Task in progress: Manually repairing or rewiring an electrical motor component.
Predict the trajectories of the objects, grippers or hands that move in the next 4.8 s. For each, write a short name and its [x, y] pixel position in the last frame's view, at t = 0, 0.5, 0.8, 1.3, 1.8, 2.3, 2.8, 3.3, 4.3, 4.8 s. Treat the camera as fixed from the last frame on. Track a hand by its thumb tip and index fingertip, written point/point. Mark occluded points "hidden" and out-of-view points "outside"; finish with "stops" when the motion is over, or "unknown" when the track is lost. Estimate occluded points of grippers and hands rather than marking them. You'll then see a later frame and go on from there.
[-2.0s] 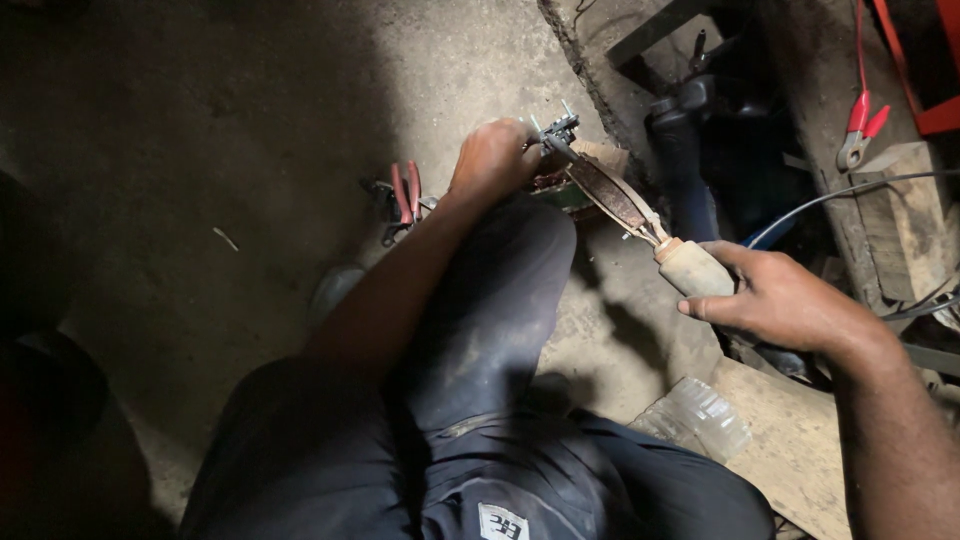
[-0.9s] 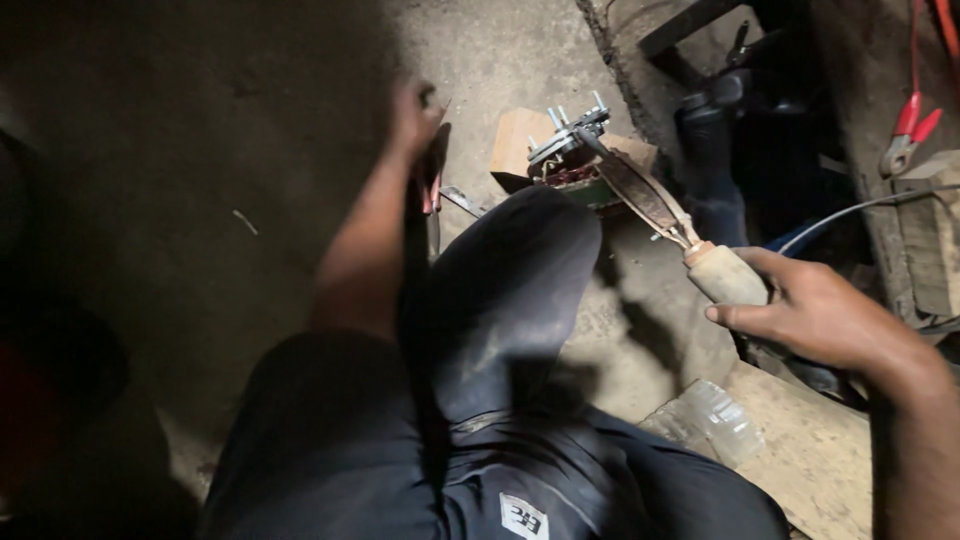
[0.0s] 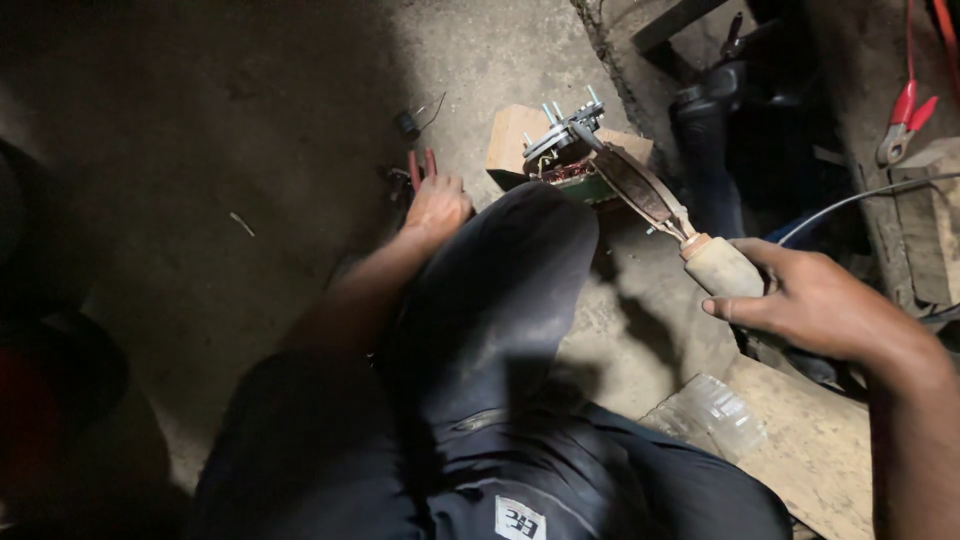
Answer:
large soldering iron with wooden handle: [666, 213] [682, 223] [682, 229] [687, 236] [688, 237] [688, 236] [686, 234] [680, 235] stops
flat metal scraper blade: [437, 165] [430, 144] [441, 92] [565, 137] [594, 147] [593, 150] [594, 145] [581, 150] stops
left hand: [460, 203]/[452, 205] [415, 148]/[418, 125] [409, 65]/[380, 35] [526, 167]/[550, 130] [548, 162]/[572, 142] [568, 159]/[555, 154] [558, 157]/[560, 149] [547, 166]/[551, 160] [559, 159]/[549, 156] [547, 168]/[546, 162]
right hand: [697, 303]/[724, 252] [715, 315]/[735, 262] [717, 323]/[738, 266] [721, 330]/[736, 277] stops

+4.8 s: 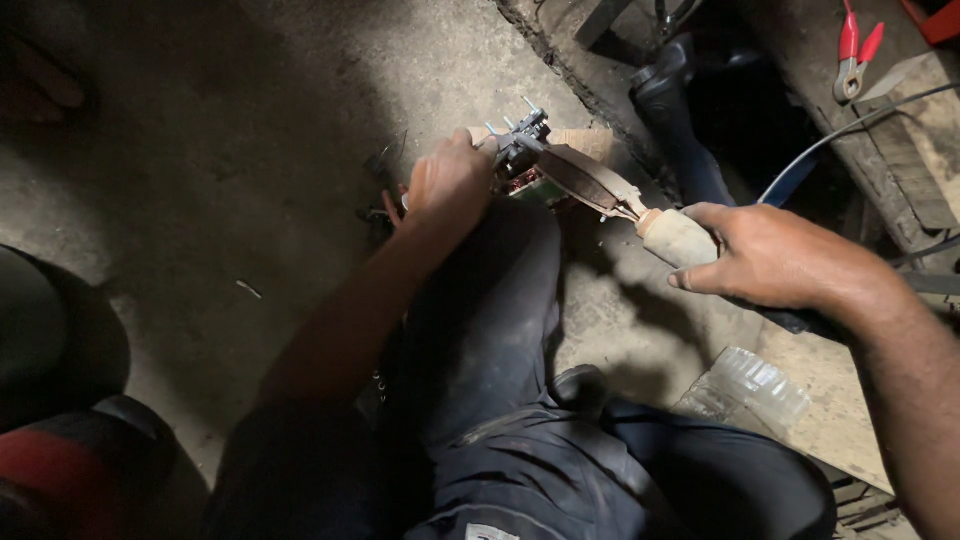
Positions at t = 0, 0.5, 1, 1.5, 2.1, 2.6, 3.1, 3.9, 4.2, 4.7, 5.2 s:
large soldering iron with wooden handle: [617, 198] [617, 197] [613, 200] [616, 198] [616, 199] [621, 199] [621, 194] [625, 193] [625, 191] [633, 188] [637, 181]
flat metal scraper blade: [497, 144] [497, 142] [495, 145] [498, 146] [497, 146] [493, 142] [488, 147] [485, 151] [446, 160] [396, 178] [359, 191]
left hand: [483, 170]/[484, 164] [489, 163]/[480, 162] [480, 168]/[482, 165] [479, 163]/[483, 169] [488, 171]/[489, 167] [484, 162]/[485, 153] [465, 165]/[488, 153] [469, 175]/[480, 154] [450, 172]/[451, 158] [390, 145]/[381, 136] [413, 219]/[426, 200]
right hand: [675, 283]/[690, 222] [671, 283]/[687, 223] [671, 285]/[685, 223] [674, 284]/[692, 220] [675, 285]/[689, 223] [679, 282]/[696, 216] [683, 279]/[695, 216] [689, 278]/[703, 213] [688, 278]/[704, 212] [698, 276]/[715, 207] [705, 272]/[729, 195]

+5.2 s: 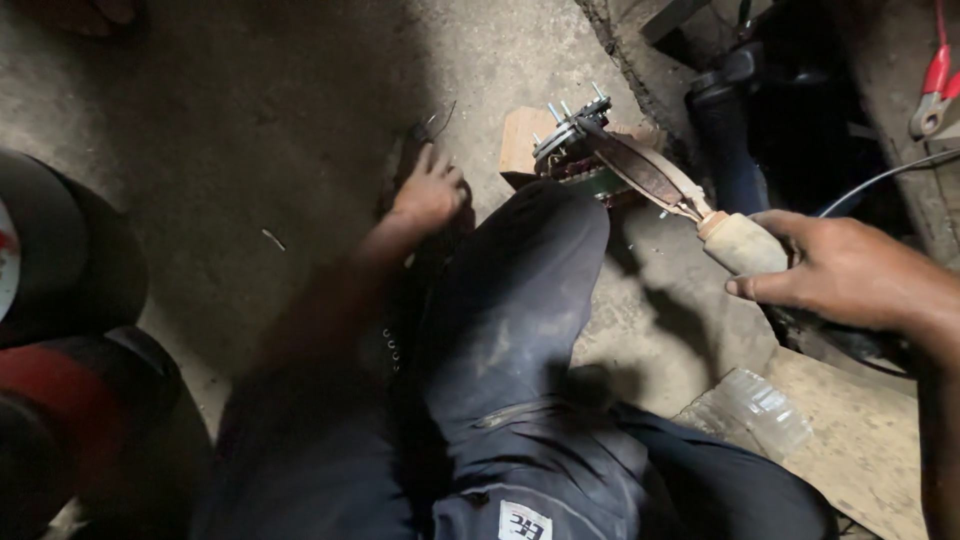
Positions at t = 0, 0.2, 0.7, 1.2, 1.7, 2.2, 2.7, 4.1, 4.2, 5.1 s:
red-handled needle-nose pliers: [438, 183] [438, 183] [474, 156] [510, 131] [594, 122] [578, 93] [539, 122] [540, 162] [540, 165] [530, 169]
left hand: [440, 204]/[454, 188] [453, 204]/[455, 197] [457, 201]/[461, 195] [496, 175]/[493, 160] [559, 152]/[555, 132] [542, 115]/[551, 102] [512, 138]/[516, 122] [518, 196]/[505, 185] [534, 193]/[509, 184] [535, 189]/[501, 197]
right hand: [740, 290]/[766, 222] [737, 291]/[755, 224] [733, 289]/[750, 228] [729, 291]/[740, 231] [732, 293]/[743, 237] [734, 297]/[745, 237] [734, 295]/[742, 240] [736, 296]/[754, 234] [735, 294]/[754, 231] [738, 292]/[761, 228]

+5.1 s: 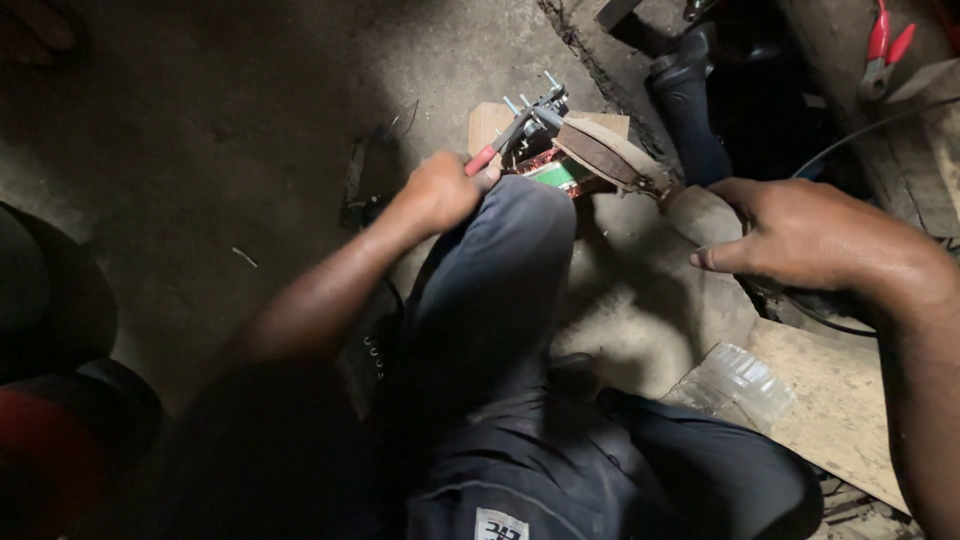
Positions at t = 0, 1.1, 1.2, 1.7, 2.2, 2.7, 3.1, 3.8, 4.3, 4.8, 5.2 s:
large soldering iron with wooden handle: [643, 175] [647, 176] [644, 175] [647, 161] [643, 154] [645, 158] [638, 162] stops
flat metal scraper blade: [355, 168] [355, 168] [355, 168] [355, 168] [358, 146] [422, 126] [499, 114] stops
red-handled needle-nose pliers: [489, 152] [492, 152] [483, 153] [423, 208] [438, 202] [438, 202] hidden hidden hidden hidden hidden
left hand: [497, 172]/[464, 182] [492, 182]/[468, 179] [485, 182]/[461, 180] [437, 230]/[420, 215] [362, 153]/[350, 147] [431, 127]/[419, 108] [502, 121]/[496, 100] [500, 121]/[499, 104] [497, 124]/[497, 106] [498, 123]/[485, 117] [486, 124]/[480, 119]

